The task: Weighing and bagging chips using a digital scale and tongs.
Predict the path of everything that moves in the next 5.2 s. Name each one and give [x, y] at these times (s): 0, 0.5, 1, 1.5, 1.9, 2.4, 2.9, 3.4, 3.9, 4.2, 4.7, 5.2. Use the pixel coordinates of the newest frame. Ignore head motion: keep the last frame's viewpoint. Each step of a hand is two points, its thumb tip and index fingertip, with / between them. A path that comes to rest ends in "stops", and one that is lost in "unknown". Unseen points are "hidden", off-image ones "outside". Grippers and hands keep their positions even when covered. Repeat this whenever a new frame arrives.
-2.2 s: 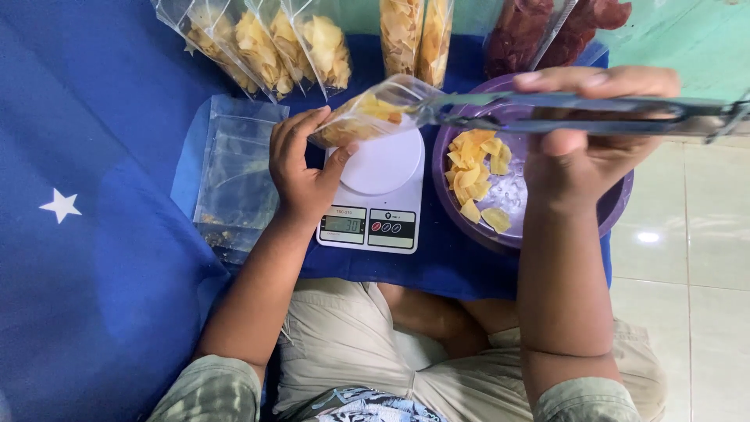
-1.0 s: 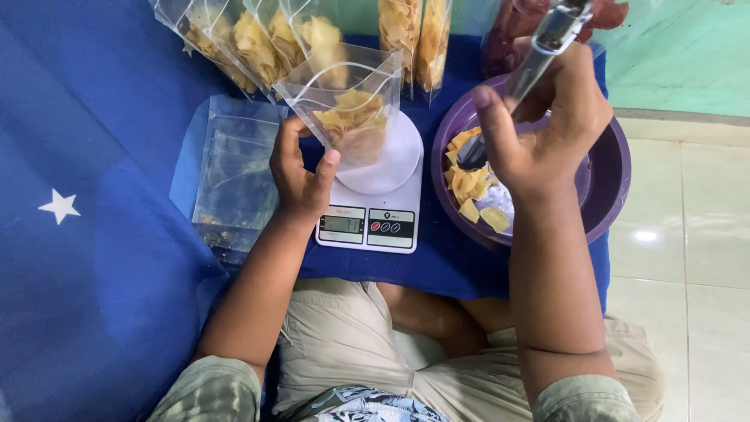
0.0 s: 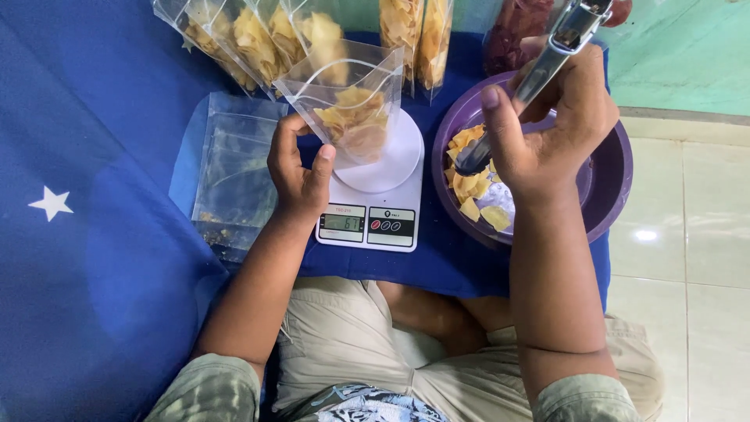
clear zip pouch of yellow chips: [349, 105] [347, 107] [361, 124] [358, 133] [364, 131] [371, 125] [371, 126] [376, 122] [378, 123] [378, 128] [376, 115] [350, 98]
metal tongs: [537, 77] [571, 84] [583, 102] [563, 128] [513, 141] [513, 132] [532, 126] [541, 116] [553, 103] [542, 104] [573, 88] [606, 58]
large yellow chip: hidden hidden hidden hidden hidden hidden hidden hidden hidden hidden [391, 110] [445, 57]
left hand: [331, 148]/[318, 117] [369, 160]/[336, 120] [350, 147]/[324, 111] [339, 143]/[326, 110] [338, 142]/[330, 112] [354, 142]/[331, 110] [345, 145]/[330, 112] [354, 143]/[330, 111] [356, 145]/[334, 112] [355, 149]/[337, 114] [362, 147]/[335, 112] [359, 144]/[330, 115]
right hand: [486, 80]/[528, 42] [538, 82]/[559, 34] [662, 130]/[638, 46] [528, 186]/[561, 104] [456, 190]/[488, 122] [453, 166]/[495, 112] [475, 169]/[515, 108] [485, 160]/[531, 96] [516, 147]/[545, 80] [505, 153]/[532, 83] [580, 116]/[605, 60] [684, 85]/[682, 35]

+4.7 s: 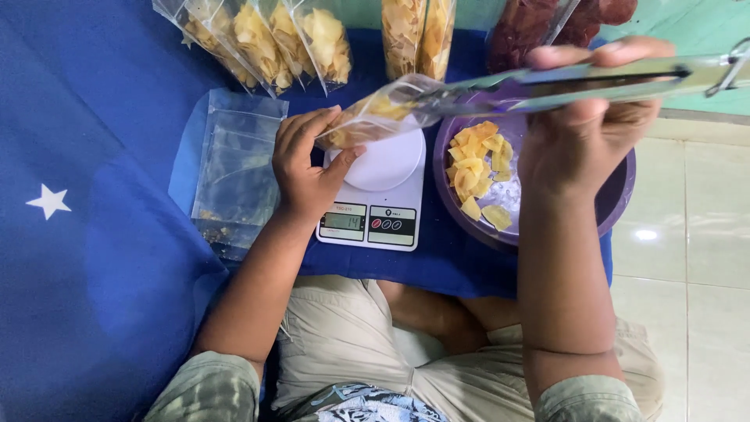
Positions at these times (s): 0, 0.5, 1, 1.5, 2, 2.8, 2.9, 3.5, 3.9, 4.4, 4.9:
clear zip pouch of yellow chips: [377, 113] [351, 96] [320, 105] [349, 104] stops
metal tongs: [580, 87] [613, 55] [614, 53] [545, 60] [525, 61] [537, 63] [537, 62] [512, 67] [502, 72] [501, 76] [509, 76]
large yellow chip: [393, 108] [448, 54] [465, 77] hidden hidden hidden hidden hidden hidden hidden hidden
left hand: [363, 145]/[335, 110] [359, 142]/[330, 112] [357, 152]/[331, 121] [369, 156]/[342, 122] [321, 148]/[316, 105] [349, 152]/[326, 109] [357, 155]/[329, 109] [357, 157]/[329, 117] stops
right hand: [586, 116]/[613, 58] [694, 84]/[692, 32] [643, 51]/[670, 18] [504, 54]/[531, 34] [479, 59]/[523, 26] [493, 55]/[535, 26] [496, 54]/[536, 25] [476, 77]/[513, 64] [471, 82]/[514, 68] [473, 86]/[515, 67] [481, 76]/[519, 64]

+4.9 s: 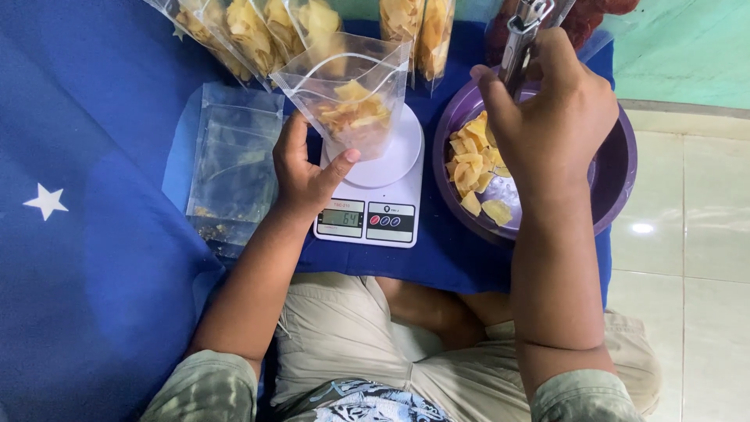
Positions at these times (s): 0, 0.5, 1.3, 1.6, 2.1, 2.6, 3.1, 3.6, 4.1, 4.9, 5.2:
clear zip pouch of yellow chips: [348, 97] [348, 98] [347, 98] [347, 99] [348, 97] [348, 98] [347, 99] [348, 100] [350, 101] [358, 113] [359, 115]
metal tongs: [512, 68] [509, 75] [508, 84] [511, 82] [508, 84] [506, 87] [512, 81] [532, 68] [610, 65] [574, 82] [576, 72]
small yellow chip pieces: hidden hidden hidden hidden hidden hidden hidden [498, 134] [450, 89] [381, 85] hidden
left hand: [356, 152]/[327, 108] [355, 151]/[328, 107] [353, 151]/[328, 109] [353, 152]/[328, 107] [353, 151]/[328, 104] [351, 150]/[330, 106] [349, 150]/[330, 105] [354, 152]/[332, 107] [369, 155]/[332, 110] [370, 157]/[341, 122] [370, 158]/[338, 119]
right hand: [483, 68]/[522, 55] [482, 82]/[522, 64] [492, 93]/[524, 79] [497, 89]/[525, 69] [495, 93]/[526, 71] [487, 105]/[520, 85] [487, 99]/[518, 87] [499, 71]/[531, 60] [616, 39]/[656, 20] [596, 127]/[628, 61] [606, 123]/[639, 40]

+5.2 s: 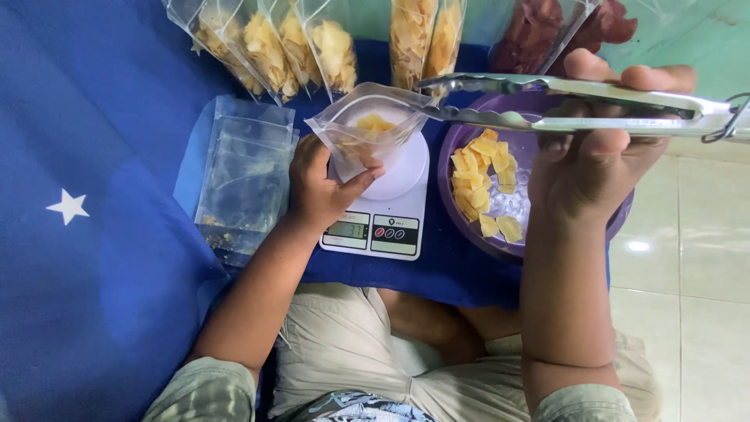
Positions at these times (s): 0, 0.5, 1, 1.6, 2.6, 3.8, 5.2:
clear zip pouch of yellow chips: [368, 129] [367, 113] [372, 114] [378, 115] [372, 117] [375, 107] [369, 107]
metal tongs: [580, 103] [641, 55] [516, 218] [483, 222] [471, 216] [461, 228] [470, 219]
left hand: [377, 170]/[348, 132] [355, 168]/[331, 118] [343, 165]/[324, 109] [348, 172]/[333, 115] [351, 171]/[334, 121] [378, 160]/[354, 125] [365, 155]/[349, 132]
right hand: [608, 151]/[639, 78] [708, 120]/[735, 28] [471, 228]/[549, 227] [443, 229]/[488, 229] [430, 238]/[482, 222] [428, 237]/[473, 227] [428, 240]/[487, 227]

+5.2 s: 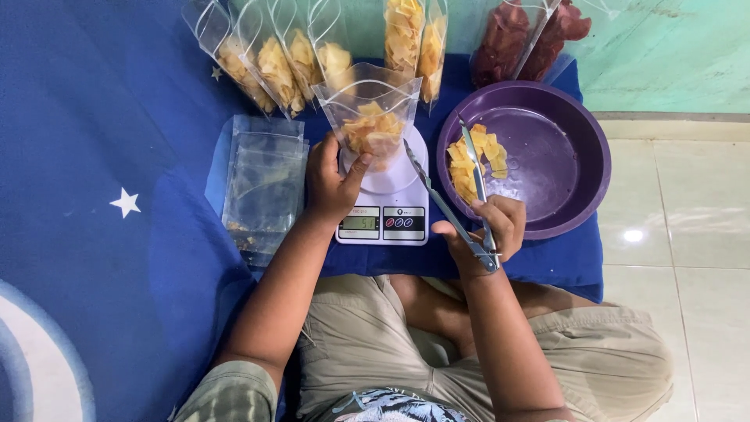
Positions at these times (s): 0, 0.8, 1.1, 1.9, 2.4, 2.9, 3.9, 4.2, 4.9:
metal tongs: [463, 202] [461, 205] [460, 206] [471, 199] [468, 197] [465, 177] [476, 167] stops
left hand: [371, 157]/[355, 141] [363, 152]/[340, 117] [360, 152]/[337, 115] [363, 153]/[342, 120] [365, 153]/[343, 122] [365, 152]/[343, 123] [366, 155]/[346, 127] [367, 155]/[346, 128] [350, 149]/[348, 127]
right hand: [429, 221]/[477, 204] [431, 218]/[471, 202] [431, 217]/[472, 201] [437, 199]/[472, 222] [435, 191]/[465, 217] [426, 181]/[453, 198] [417, 184]/[449, 179] [420, 188]/[443, 186] [417, 199]/[427, 194]

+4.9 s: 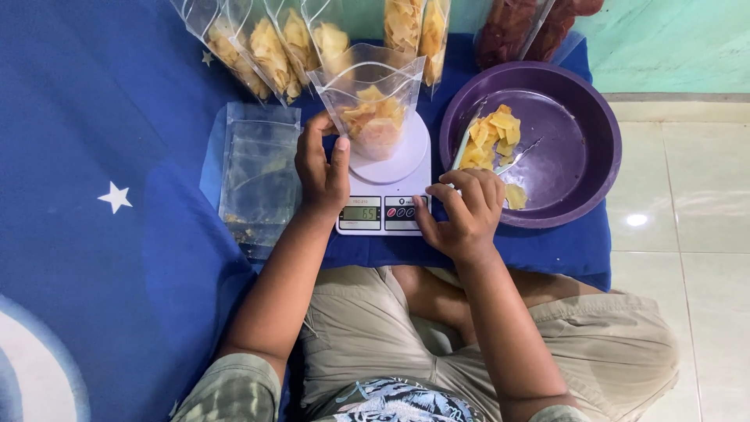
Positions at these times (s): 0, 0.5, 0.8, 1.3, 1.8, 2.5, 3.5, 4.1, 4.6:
left hand: [347, 140]/[345, 117] [345, 143]/[334, 113] [348, 142]/[340, 114] [352, 140]/[344, 115] [353, 139]/[346, 116] [352, 138]/[344, 115] [353, 139]/[347, 117] [355, 143]/[346, 120] [355, 157]/[315, 109]

